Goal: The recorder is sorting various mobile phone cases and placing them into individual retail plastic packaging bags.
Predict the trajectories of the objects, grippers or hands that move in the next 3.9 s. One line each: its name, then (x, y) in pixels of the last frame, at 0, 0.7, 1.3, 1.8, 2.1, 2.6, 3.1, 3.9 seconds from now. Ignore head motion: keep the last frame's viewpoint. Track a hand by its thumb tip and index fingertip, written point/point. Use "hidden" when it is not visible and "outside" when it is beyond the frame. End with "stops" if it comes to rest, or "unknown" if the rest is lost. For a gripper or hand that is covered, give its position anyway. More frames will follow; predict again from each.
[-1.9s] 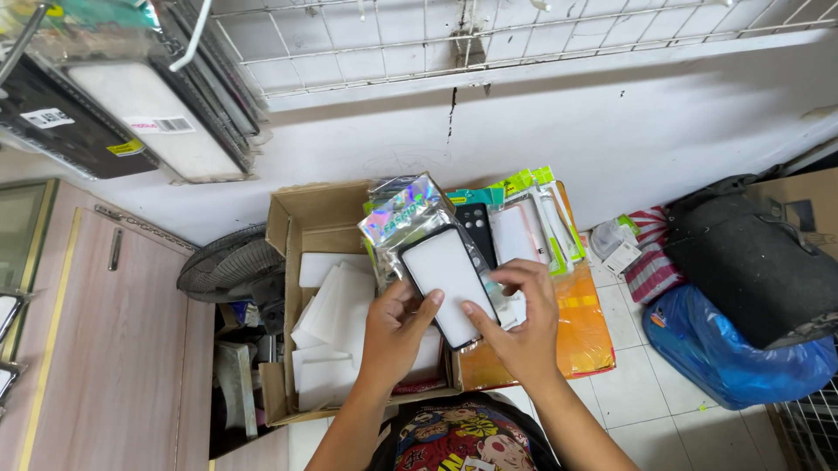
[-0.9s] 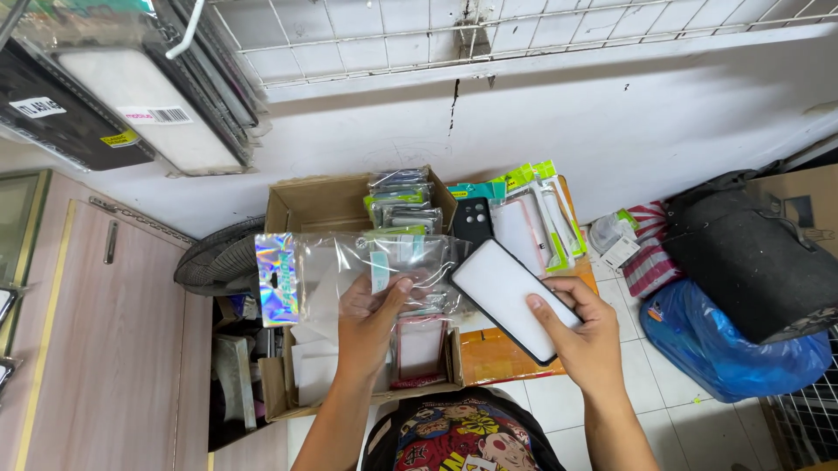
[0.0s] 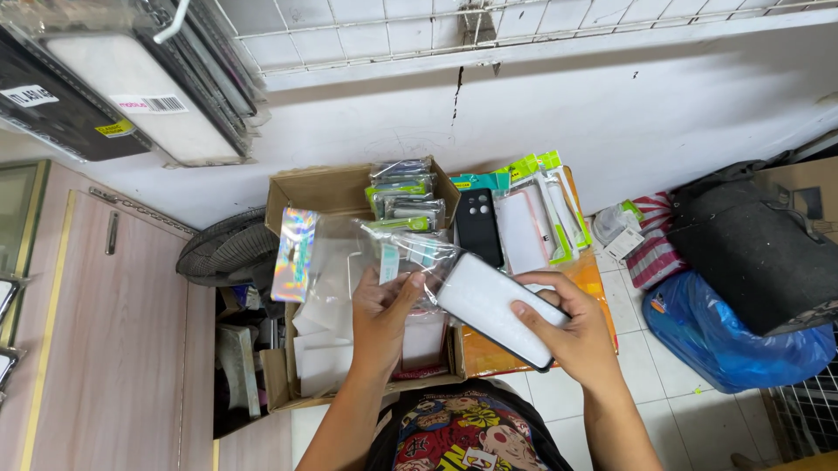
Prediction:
black-rimmed phone case with white insert: (500, 310) (457, 295) (434, 255) (469, 239) (467, 241) (466, 240) (463, 240) (418, 326)
clear bag with holographic header: (369, 264) (379, 248) (423, 240) (470, 228) (468, 230) (466, 227) (465, 223) (421, 333)
left hand: (417, 276)/(408, 254) (437, 280)/(423, 253) (466, 303)/(464, 284) (463, 329)/(431, 250) (454, 313)/(453, 298) (449, 305)/(438, 311) (454, 304)/(438, 279) (415, 311)/(422, 291)
right hand: (518, 305)/(522, 278) (489, 323)/(505, 288) (482, 314)/(483, 264) (480, 308)/(488, 284) (494, 316)/(491, 284) (488, 302)/(493, 305) (483, 299)/(511, 309) (539, 257)/(539, 254)

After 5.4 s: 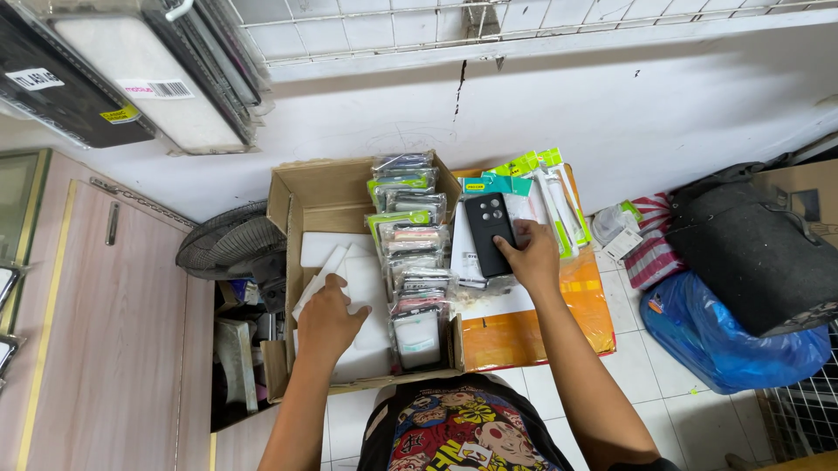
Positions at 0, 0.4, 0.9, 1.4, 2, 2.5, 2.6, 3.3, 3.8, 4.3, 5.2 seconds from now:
black phone case with camera holes: (492, 235) (488, 234) (472, 247) (481, 259) (476, 257) (504, 270) (496, 285) (490, 306) (494, 305) (457, 279) (410, 245)
clear bag with teal header and yellow label: (495, 229) (491, 226) (471, 232) (468, 252) (452, 263) (377, 223) (363, 238) (363, 223) (368, 236) (371, 229) (390, 216)
white foam insert: (323, 284) (329, 279) (462, 254) (479, 259) (475, 256) (505, 269) (496, 284) (490, 305) (495, 304) (457, 278) (410, 244)
left hand: (368, 310)/(344, 288) (358, 305)/(340, 306) (463, 285)/(448, 294) (456, 265)/(447, 274) (457, 308)/(462, 296) (412, 258)/(411, 250) (407, 258)/(404, 254) (413, 252)/(409, 240) (440, 272)/(435, 248) (420, 260)/(411, 239) (419, 271)/(437, 217)
right hand: (497, 239)/(519, 221) (501, 228)/(512, 231) (499, 240)/(506, 232) (475, 261)/(481, 240) (471, 267)/(480, 236) (519, 265)/(535, 228) (505, 280)/(516, 240) (492, 301)/(493, 267) (494, 297)/(498, 268) (507, 299)/(513, 259) (457, 323)/(462, 307)

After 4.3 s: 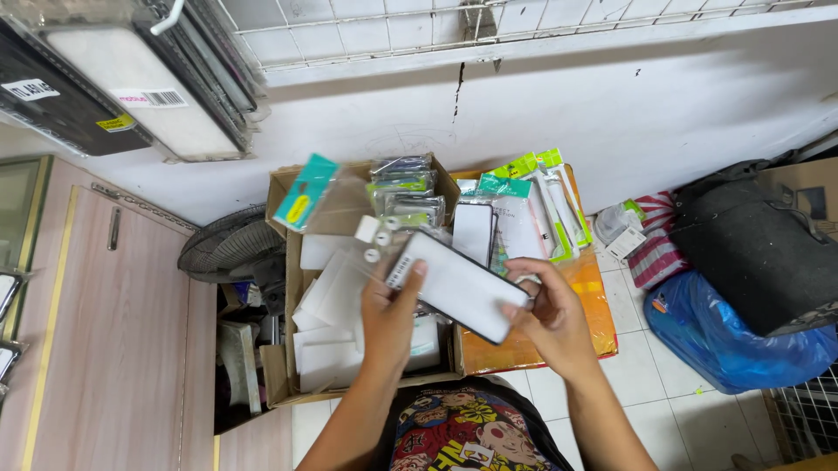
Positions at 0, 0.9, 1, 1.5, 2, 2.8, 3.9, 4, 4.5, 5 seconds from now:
black phone case with camera holes: (460, 288) (411, 257) (408, 257) (422, 267) (429, 242) (456, 244) (384, 330) (398, 319) (432, 343) (422, 348)
clear bag with teal header and yellow label: (373, 238) (391, 227) (388, 224) (409, 239) (425, 230) (456, 241) (388, 337) (401, 329) (432, 345) (422, 350)
white foam insert: (460, 288) (411, 257) (408, 257) (422, 267) (429, 242) (456, 244) (384, 330) (398, 319) (432, 343) (422, 348)
dark purple-rimmed phone case: (473, 234) (473, 234) (473, 234) (473, 234) (473, 234) (473, 234) (473, 234) (473, 234) (473, 234) (469, 258)
clear printed bag with green header: (503, 221) (503, 221) (503, 221) (503, 221) (503, 221) (503, 221) (503, 221) (503, 221) (503, 221) (498, 237)
left hand: (423, 268)/(413, 246) (421, 281)/(440, 226) (415, 283)/(439, 239) (405, 250)/(448, 227) (443, 277)/(472, 267) (443, 306)/(443, 298) (367, 289)/(368, 267) (393, 293)/(394, 262) (432, 342)/(437, 316) (359, 336)/(352, 324)
right hand: (510, 308)/(516, 267) (460, 332)/(465, 316) (461, 331)/(474, 313) (460, 331)/(482, 312) (458, 313)/(476, 262) (488, 302)/(487, 284) (557, 279)/(555, 267) (554, 277)/(553, 266) (501, 251)/(530, 250) (477, 255)/(501, 258)

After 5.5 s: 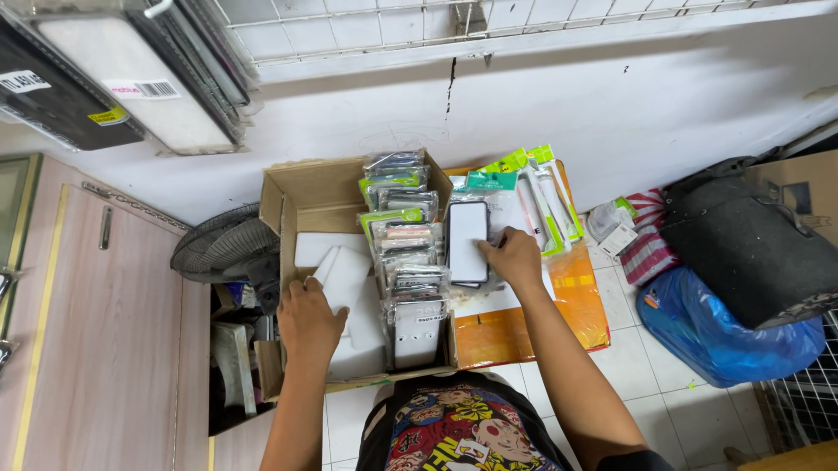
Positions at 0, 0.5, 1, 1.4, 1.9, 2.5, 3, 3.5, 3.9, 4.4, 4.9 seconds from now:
dark purple-rimmed phone case: (467, 242) (493, 225) (473, 236) (460, 253) (427, 241) (431, 252) (498, 247) (495, 266) (474, 278) (428, 259) (418, 237)
clear printed bag with green header: (491, 228) (522, 206) (500, 219) (481, 232) (417, 217) (416, 241) (352, 226) (340, 255) (356, 230) (383, 233) (410, 230)
white foam insert: (322, 277) (402, 260) (459, 250) (457, 262) (428, 248) (434, 258) (500, 250) (496, 269) (475, 281) (429, 262) (419, 239)
left hand: (344, 309)/(317, 290) (363, 271)/(358, 276) (454, 261)/(430, 279) (459, 289)/(448, 263) (441, 272)/(436, 261) (434, 269)/(426, 242) (401, 264)/(396, 243) (375, 253)/(369, 249) (398, 255)/(395, 244) (427, 261)/(418, 244) (449, 273)/(437, 248)
right hand: (479, 245)/(499, 249) (516, 237)/(527, 236) (478, 264)/(493, 259) (480, 271)/(492, 258) (461, 293)/(474, 260) (459, 291)/(477, 283) (539, 260)/(544, 259) (538, 270)/(543, 265) (517, 274)/(520, 270) (478, 286)/(488, 243) (469, 299)/(481, 239)

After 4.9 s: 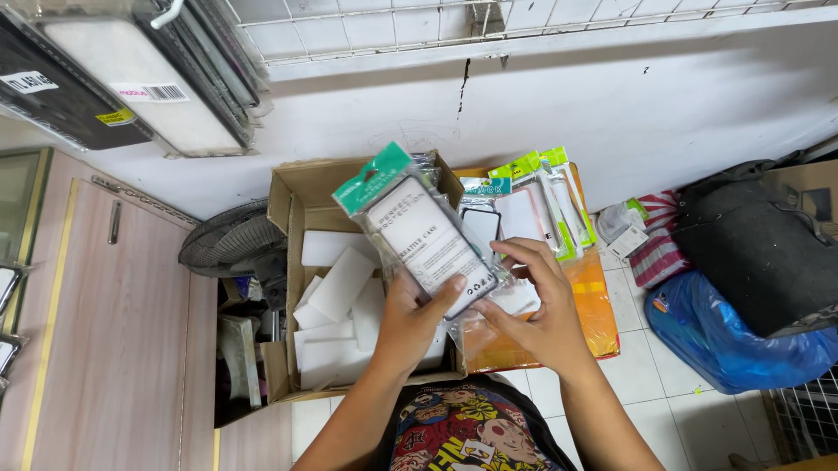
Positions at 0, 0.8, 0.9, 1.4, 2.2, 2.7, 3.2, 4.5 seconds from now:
dark purple-rimmed phone case: (429, 246) (456, 244) (457, 241) (461, 241) (440, 264) (427, 318) (393, 337) (393, 337)
clear printed bag with green header: (422, 238) (452, 241) (454, 234) (462, 226) (427, 261) (423, 323) (393, 338) (393, 338)
white foam insert: (429, 246) (456, 244) (457, 241) (461, 241) (440, 264) (427, 318) (393, 337) (393, 337)
black phone case with bumper corners: (481, 234) (481, 234) (481, 234) (481, 234) (481, 234) (481, 234) (481, 234) (476, 265)
white foam insert: (342, 284) (342, 284) (342, 284) (342, 284) (342, 284) (342, 284) (343, 282) (472, 263)
left hand: (458, 281)/(447, 255) (455, 333)/(457, 298) (450, 312)/(445, 306) (438, 298)/(414, 296) (450, 336)/(439, 293) (349, 325)/(346, 319) (340, 305)/(325, 277) (483, 293)/(454, 301)
right hand: (479, 308)/(492, 248) (492, 303)/(482, 277) (495, 300)/(485, 283) (506, 287)/(535, 293) (495, 290)/(506, 268) (452, 312)/(446, 287) (458, 274)/(467, 260) (506, 259)/(501, 250)

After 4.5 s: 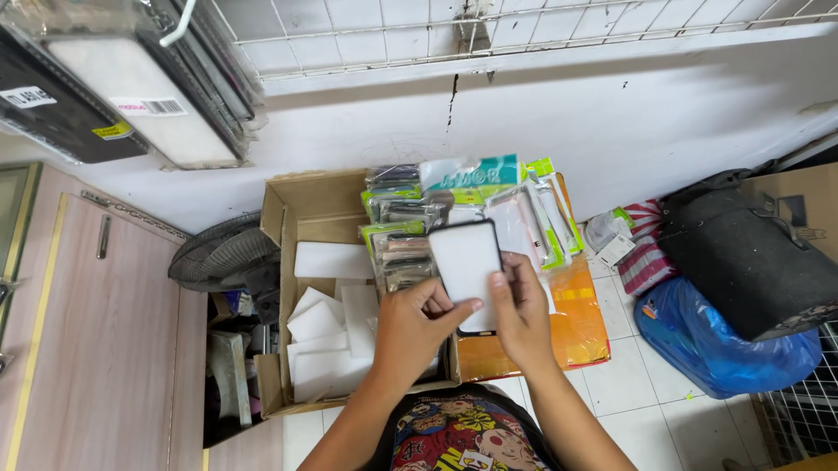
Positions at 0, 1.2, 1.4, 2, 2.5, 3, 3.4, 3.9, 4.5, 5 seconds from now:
black phone case with bumper corners: (469, 277) (489, 282) (491, 284) (466, 304) (419, 280) (411, 262) (432, 255) (444, 243) (447, 240) (450, 238)
clear bag with teal AMOR header: (473, 242) (284, 270) (281, 278) (354, 261) (352, 254) (376, 252) (400, 240) (410, 233) (423, 225) (433, 216)
white foam insert: (465, 275) (488, 282) (490, 284) (464, 304) (418, 281) (409, 262) (430, 255) (443, 243) (445, 239) (449, 238)
left hand: (476, 304)/(448, 313) (382, 270)/(373, 276) (391, 279)/(376, 285) (459, 311)/(448, 283) (431, 294)/(429, 282) (448, 318)/(450, 304) (427, 298)/(416, 266) (433, 316)/(434, 293) (425, 300)/(416, 309) (416, 287)/(397, 297)
right hand: (498, 270)/(493, 261) (508, 297)/(516, 283) (509, 296)/(518, 275) (490, 295)/(512, 283) (487, 325)/(498, 298) (464, 319)/(470, 278) (463, 323)/(475, 301) (490, 308)/(488, 286) (490, 294)/(502, 307) (488, 300)/(502, 314)

